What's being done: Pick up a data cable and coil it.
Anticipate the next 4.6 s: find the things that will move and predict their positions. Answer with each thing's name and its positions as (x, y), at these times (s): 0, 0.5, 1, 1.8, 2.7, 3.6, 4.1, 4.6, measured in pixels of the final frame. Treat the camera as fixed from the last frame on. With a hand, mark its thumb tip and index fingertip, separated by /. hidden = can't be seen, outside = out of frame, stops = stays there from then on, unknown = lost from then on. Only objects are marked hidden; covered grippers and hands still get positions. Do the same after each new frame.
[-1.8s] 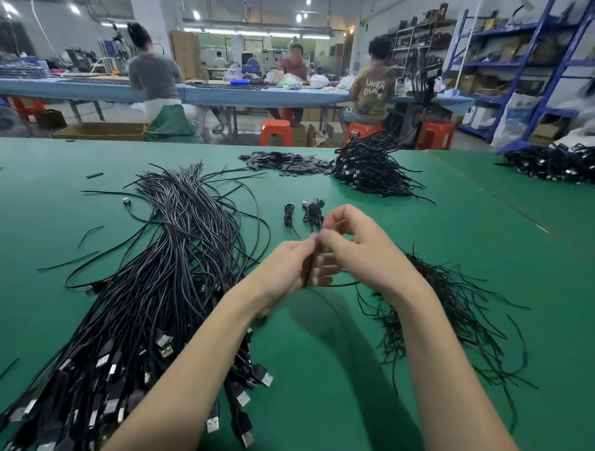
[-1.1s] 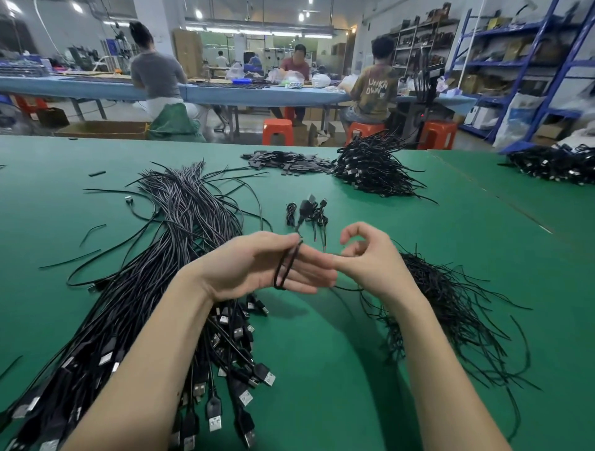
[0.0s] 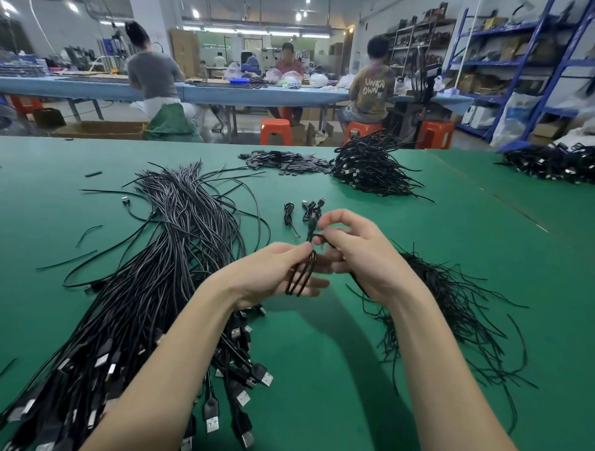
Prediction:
black USB data cable: (301, 272) (292, 249) (315, 257) (313, 231) (305, 244) (306, 247) (316, 245) (313, 244)
black twist tie: hidden hidden hidden hidden hidden (333, 258) (327, 258) (319, 245)
left hand: (313, 244)/(330, 267) (287, 217)/(306, 231) (307, 227)/(311, 247) (311, 237)/(316, 244) (298, 245)/(297, 249) (300, 246)/(296, 251) (309, 245)/(307, 251) (307, 243)/(308, 248)
right hand: (325, 234)/(319, 229) (303, 282)/(291, 289) (326, 245)/(325, 242) (316, 232)/(311, 224) (353, 312)/(370, 304) (329, 273)/(335, 273) (329, 246)/(336, 246) (327, 238)/(326, 238)

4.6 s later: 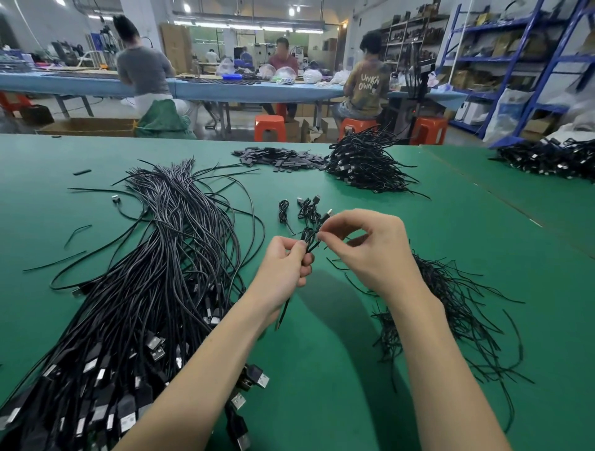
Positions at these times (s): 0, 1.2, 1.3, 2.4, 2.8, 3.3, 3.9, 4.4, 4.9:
black USB data cable: (309, 242) (306, 237) (307, 236) (322, 246) (309, 254) (310, 249) (307, 232) (302, 238) (310, 234)
black twist tie: (315, 244) (303, 248) (306, 254) (315, 239) (324, 243) (324, 236) (318, 231) (314, 235) (318, 242)
left hand: (302, 242)/(303, 246) (294, 226)/(293, 241) (296, 227)/(296, 240) (316, 242)/(310, 248) (320, 253)/(322, 253) (325, 250)/(323, 242) (317, 239)/(298, 221) (309, 240)/(304, 228) (312, 243)/(300, 238)
right hand: (323, 236)/(322, 237) (308, 253)/(309, 248) (308, 260)/(314, 251) (316, 233)/(330, 223) (322, 247)/(326, 242) (322, 237)/(329, 247) (315, 229)/(317, 236) (321, 249)/(317, 229) (316, 240)/(319, 244)

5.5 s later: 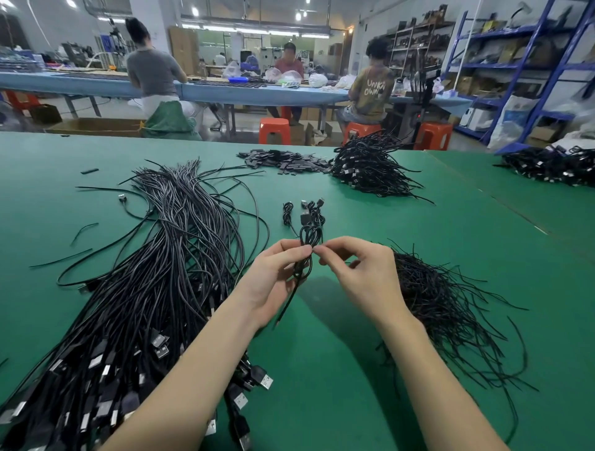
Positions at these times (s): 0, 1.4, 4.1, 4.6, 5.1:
black USB data cable: (308, 247) (319, 246) (309, 214) stops
black USB data cable: hidden hidden (258, 256) (311, 254) (319, 263)
black twist tie: (312, 248) (326, 247) hidden hidden hidden
right hand: (317, 247)/(318, 255) (329, 249)/(325, 255) (270, 259)/(274, 267) (341, 250)/(343, 249) (324, 300)/(305, 276)

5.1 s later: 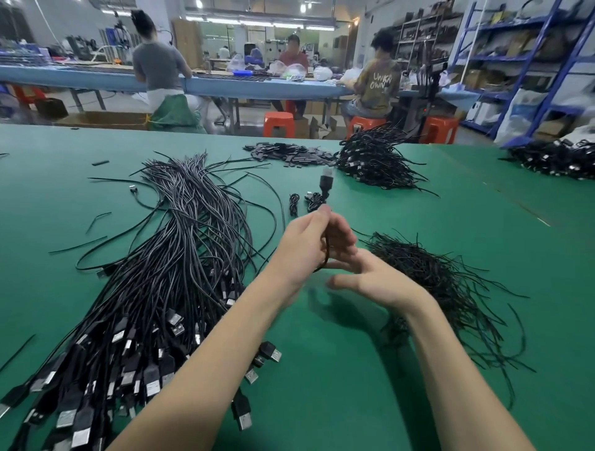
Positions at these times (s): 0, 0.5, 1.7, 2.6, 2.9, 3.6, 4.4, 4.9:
black USB data cable: (325, 249) (316, 247) (309, 236) (296, 220) (296, 221) (314, 244) (297, 238) (320, 246)
left hand: (326, 207)/(347, 234) (274, 206)/(282, 207) (291, 204)/(321, 201) (283, 194)/(314, 199) (286, 188)/(321, 190) (310, 234)/(321, 255) (281, 210)/(296, 223) (306, 216)/(314, 234)
right hand: (329, 284)/(311, 262) (356, 282)/(338, 285) (337, 285)/(334, 279) (313, 285)/(297, 277) (325, 291)/(326, 292) (332, 243)/(319, 240) (314, 268)/(309, 268) (332, 236)/(328, 232)

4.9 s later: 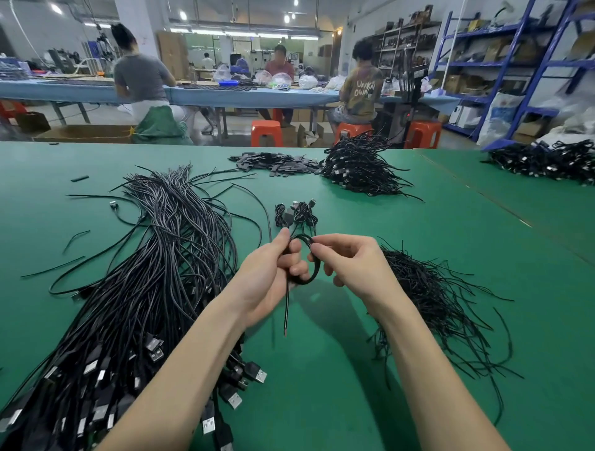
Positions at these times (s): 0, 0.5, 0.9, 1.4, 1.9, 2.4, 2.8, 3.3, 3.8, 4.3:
black USB data cable: (303, 259) (302, 241) (312, 245) (312, 253) (309, 252) (310, 250) (312, 244) (300, 243) (336, 273) (312, 266)
black twist tie: hidden hidden hidden hidden hidden (308, 261) (308, 254) (312, 258) (325, 259) (306, 254)
left hand: (288, 229)/(296, 248) (299, 247)/(308, 251) (308, 256)/(312, 260) (301, 254)/(298, 259) (300, 257)/(296, 259) (300, 255)/(298, 260) (302, 243)/(297, 255) (290, 238)/(287, 248) (325, 269)/(317, 275) (310, 260)/(302, 266)
right hand: (315, 248)/(311, 244) (310, 241)/(305, 240) (305, 237)/(304, 232) (341, 239)/(342, 253) (362, 290)/(364, 284) (309, 257)/(312, 262) (308, 255)/(308, 260) (316, 266)/(322, 257) (328, 264)/(342, 243) (313, 254)/(335, 244)

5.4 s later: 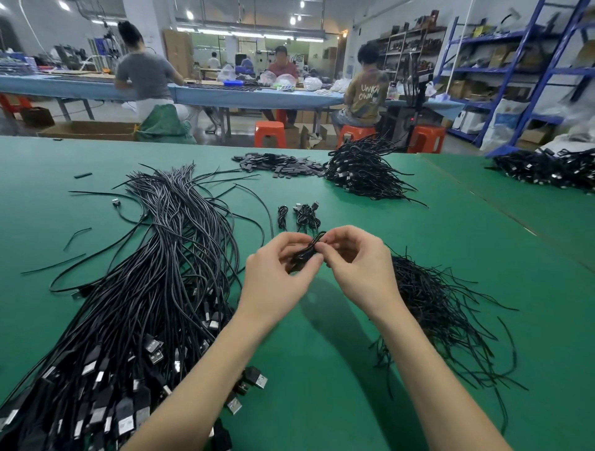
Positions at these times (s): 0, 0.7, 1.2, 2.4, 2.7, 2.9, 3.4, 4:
black USB data cable: (305, 253) (321, 246) (305, 250) (302, 252) (303, 251) (295, 247) (296, 251) (285, 234)
black twist tie: (313, 245) (324, 252) (314, 251) (311, 253) (312, 255) (305, 251) (304, 255) hidden
left hand: (317, 254)/(312, 245) (314, 252)/(312, 245) (310, 250)/(303, 242) (304, 252)/(300, 246) (305, 253)/(300, 244) (297, 248)/(292, 241) (298, 252)/(293, 246) (282, 229)/(283, 219)
right hand: (318, 246)/(321, 245) (321, 252)/(315, 253) (315, 255)/(315, 251) (316, 252)/(318, 255) (313, 253)/(317, 264) (308, 250)/(304, 258) (307, 258)/(309, 265) (318, 254)/(307, 275)

